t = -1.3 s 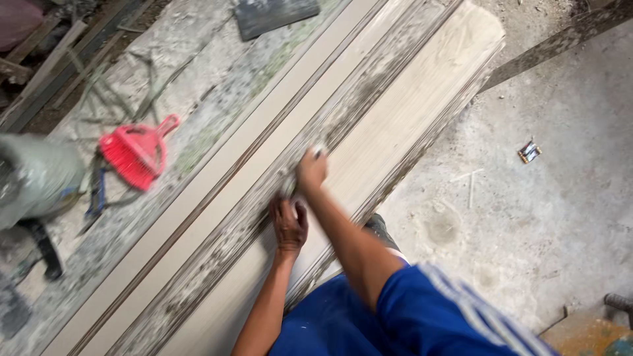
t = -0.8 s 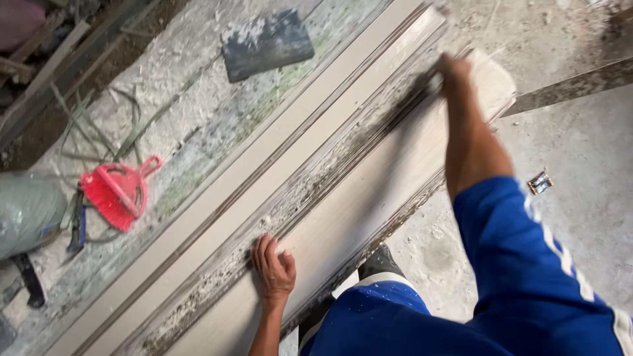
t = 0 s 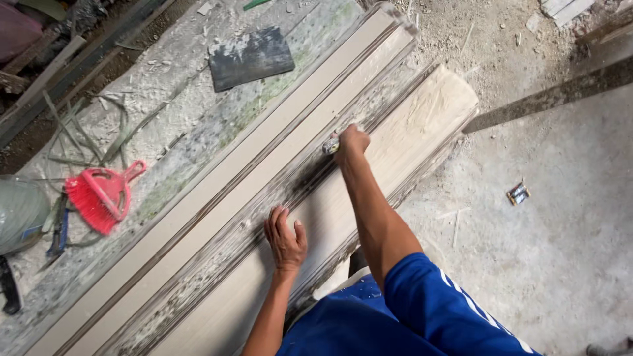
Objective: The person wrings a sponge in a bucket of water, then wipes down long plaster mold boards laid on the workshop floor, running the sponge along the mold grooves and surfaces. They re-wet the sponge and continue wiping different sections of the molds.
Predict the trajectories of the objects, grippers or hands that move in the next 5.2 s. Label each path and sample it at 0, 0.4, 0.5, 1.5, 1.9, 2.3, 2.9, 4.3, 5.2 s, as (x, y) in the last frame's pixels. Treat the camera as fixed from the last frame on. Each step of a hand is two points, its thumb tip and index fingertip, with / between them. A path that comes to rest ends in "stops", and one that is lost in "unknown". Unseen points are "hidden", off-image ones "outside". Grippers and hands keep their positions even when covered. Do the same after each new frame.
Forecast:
small metal scraper knife: (342, 140) (411, 85) (370, 124) (441, 91) (380, 134) (525, 5) (427, 63) (115, 309) outside
left hand: (298, 225)/(286, 212) (307, 211)/(291, 199) (304, 212)/(288, 201) (301, 206)/(288, 198) (293, 209)/(280, 200) (294, 206)/(282, 199) (299, 269)/(286, 267) outside outside
right hand: (353, 119)/(347, 125) (407, 60)/(415, 68) (387, 83)/(400, 85) (417, 99)/(397, 100) (363, 149)/(363, 145) (499, 24)/(512, 23) (424, 81)/(411, 88) (116, 325)/(108, 323) outside

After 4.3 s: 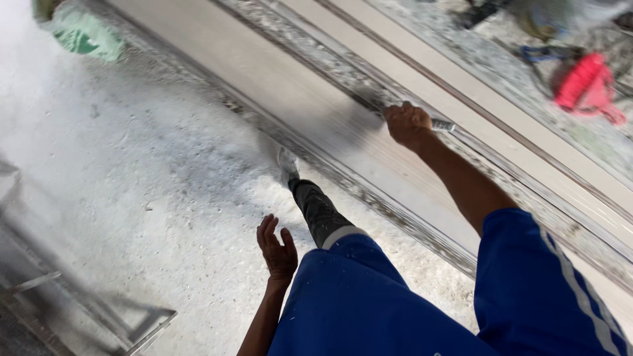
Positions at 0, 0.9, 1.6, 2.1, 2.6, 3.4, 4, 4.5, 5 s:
small metal scraper knife: (417, 120) outside outside outside (109, 29) (150, 59) (164, 70) (152, 74) (173, 68)
left hand: (283, 231)/(275, 219) (95, 124)/(82, 114) outside outside outside (89, 33)/(94, 25) (72, 22)/(75, 14) (75, 27)/(77, 19) (76, 38)/(80, 32)
right hand: (396, 122)/(395, 113) outside outside outside (99, 25)/(108, 17) (140, 62)/(135, 41) (143, 64)/(142, 47) (137, 65)/(139, 51) (159, 58)/(173, 64)

